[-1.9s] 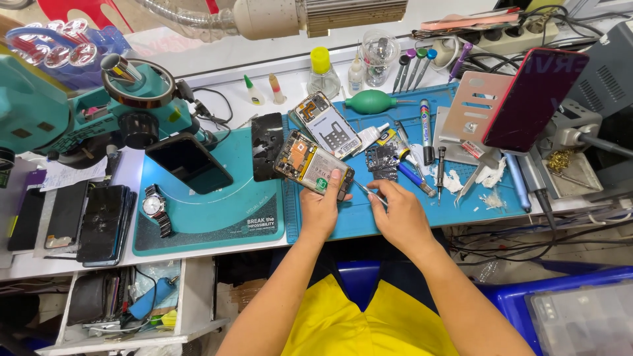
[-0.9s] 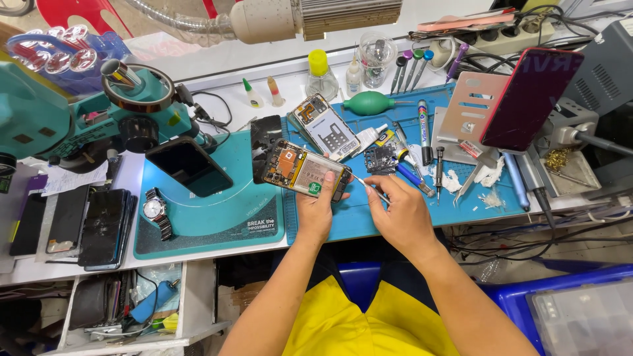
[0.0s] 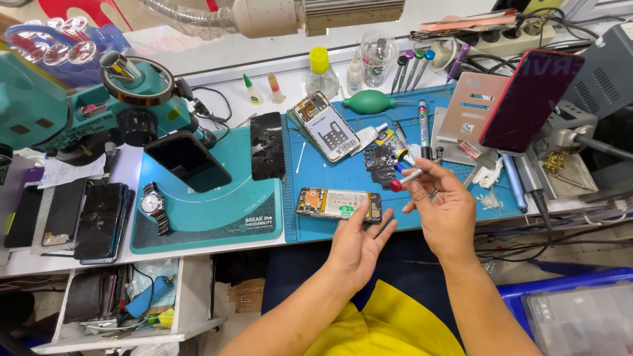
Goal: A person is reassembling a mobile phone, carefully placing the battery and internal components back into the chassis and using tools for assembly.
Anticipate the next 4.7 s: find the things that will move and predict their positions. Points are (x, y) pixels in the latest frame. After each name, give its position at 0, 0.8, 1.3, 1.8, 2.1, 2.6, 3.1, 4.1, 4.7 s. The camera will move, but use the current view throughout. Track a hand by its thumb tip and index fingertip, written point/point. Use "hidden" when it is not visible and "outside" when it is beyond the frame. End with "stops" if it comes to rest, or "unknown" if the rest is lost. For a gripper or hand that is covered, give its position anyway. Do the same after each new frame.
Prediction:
silver screwdriver with red cap: (411, 176) (409, 186) (387, 183) (370, 186) hidden hidden hidden (378, 176) (380, 174)
left hand: (366, 200)/(365, 205) (373, 231)/(362, 190) (371, 232)/(362, 186) (370, 234)/(365, 195) (372, 234)/(364, 195) (350, 179)/(347, 175) (352, 172)/(348, 172) (378, 224)/(364, 184) (354, 190)/(356, 185)
right hand: (411, 181)/(417, 160) (406, 186)/(420, 158) (383, 184)/(383, 168) (371, 185)/(373, 182) (377, 188)/(378, 184) (374, 180)/(379, 177) (374, 182)/(377, 178) (375, 181)/(380, 170) (370, 179)/(382, 168)

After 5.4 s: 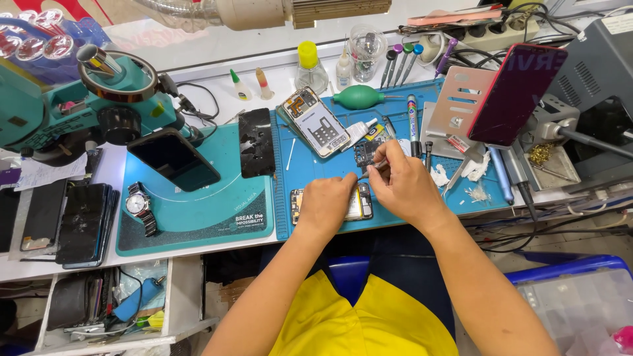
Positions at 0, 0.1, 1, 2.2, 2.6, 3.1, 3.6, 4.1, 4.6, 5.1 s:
silver screwdriver with red cap: (378, 166) (384, 168) hidden (374, 182) (372, 177) (383, 175) (392, 178) (390, 181) hidden hidden
left hand: (343, 187)/(350, 187) (342, 187)/(348, 189) (339, 174)/(340, 172) (358, 199)/(357, 198) (357, 198)/(357, 194) (360, 198)/(358, 193) (359, 199)/(358, 198) (359, 199)/(357, 198) (330, 174)/(335, 171) (349, 192)/(354, 185)
right hand: (371, 168)/(377, 163) (377, 171)/(383, 166) (369, 181)/(380, 180) (367, 186)/(374, 175) (374, 177)/(379, 176) (379, 179)/(383, 173) (386, 178)/(392, 174) (383, 179)/(389, 175) (372, 184)/(385, 182) (376, 194)/(376, 193)

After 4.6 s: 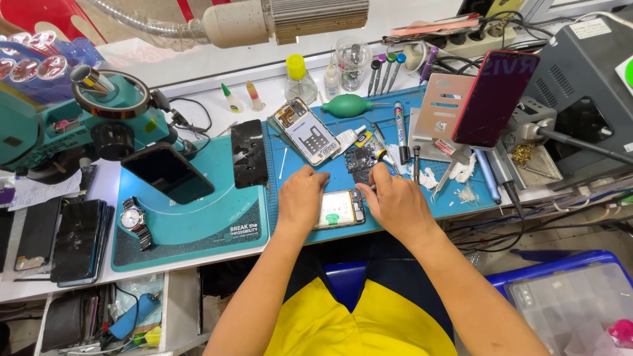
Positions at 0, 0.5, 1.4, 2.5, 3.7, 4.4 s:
opened phone chassis with battery: (326, 210) (324, 211) (323, 211) (341, 220) (328, 211) (321, 210)
silver screwdriver with red cap: hidden hidden (375, 189) hidden (368, 192) (360, 186)
left hand: (322, 181)/(326, 178) (340, 198)/(345, 191) (347, 204)/(347, 203) (368, 217)/(365, 220) (350, 206)/(351, 206) (344, 205)/(343, 204)
right hand: (362, 189)/(375, 186) (367, 199)/(366, 197) (370, 190)/(374, 182) (375, 206)/(384, 207) (363, 198)/(368, 188) (354, 189)/(362, 187)

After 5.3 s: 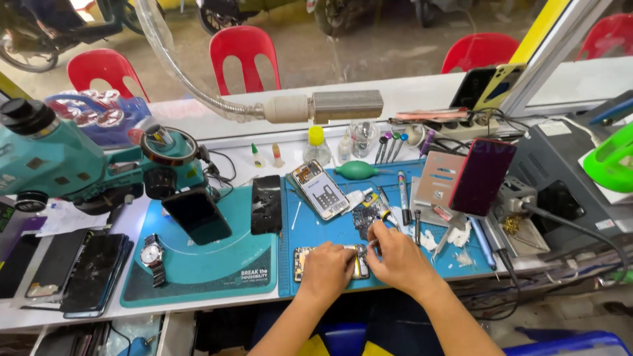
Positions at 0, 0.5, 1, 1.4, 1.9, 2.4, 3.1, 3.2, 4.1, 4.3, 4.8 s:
silver screwdriver with red cap: (373, 244) (377, 240) (382, 237) (382, 239) (375, 243) (380, 241) (387, 243) (386, 246) hidden hidden (378, 249)
left hand: (352, 258)/(353, 259) (355, 257)/(354, 256) (355, 256)/(353, 256) (354, 256)/(353, 256) (340, 238)/(344, 238) (352, 243)/(355, 240) (362, 255)/(364, 252) (361, 255)/(363, 252) (338, 234)/(342, 230) (337, 230)/(341, 225) (360, 261)/(362, 258)
right hand: (368, 249)/(373, 243) (372, 244)/(375, 239) (378, 239)/(381, 234) (378, 242)/(381, 237) (367, 248)/(375, 240) (374, 246)/(378, 240) (382, 243)/(387, 240) (381, 247)/(385, 244) (374, 254)/(378, 253) (368, 259)/(378, 251) (374, 256)/(378, 248)

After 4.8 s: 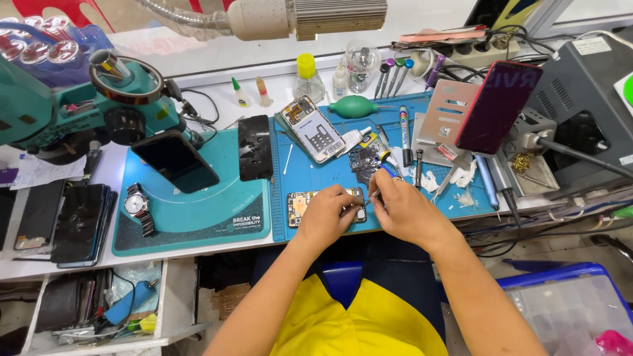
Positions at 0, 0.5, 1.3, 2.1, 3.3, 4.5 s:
silver screwdriver with red cap: (376, 195) (377, 194) (380, 194) (410, 190) (409, 194) (388, 213)
left hand: (356, 207)/(358, 204) (357, 208)/(359, 205) (360, 210)/(360, 205) (358, 211)/(360, 208) (328, 175)/(326, 176) (352, 223)/(349, 205)
right hand: (372, 202)/(376, 194) (370, 197)/(376, 192) (373, 194)/(377, 188) (410, 187)/(419, 185) (408, 191)/(418, 190) (382, 206)/(387, 211)

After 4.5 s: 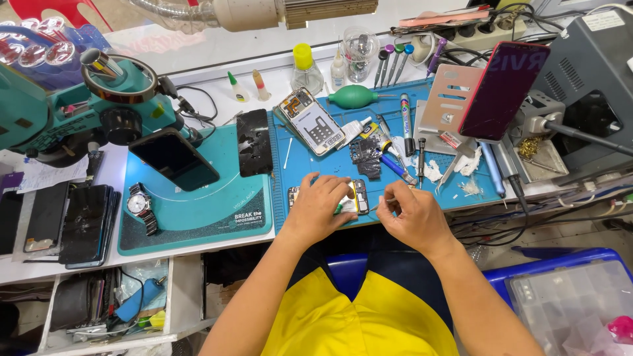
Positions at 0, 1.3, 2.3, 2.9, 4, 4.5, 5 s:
silver screwdriver with red cap: (390, 205) hidden (377, 199) (387, 195) (381, 199) hidden hidden
left hand: (353, 215)/(350, 198) (364, 213)/(362, 212) (360, 215)/(360, 207) (362, 208)/(363, 205) (350, 216)/(351, 206) (356, 215)/(358, 212) (355, 214)/(354, 211)
right hand: (383, 197)/(388, 203) (371, 206)/(375, 211) (370, 203)/(373, 196) (377, 193)/(386, 196) (375, 197)/(379, 199) (369, 196)/(374, 201) (363, 206)/(367, 207)

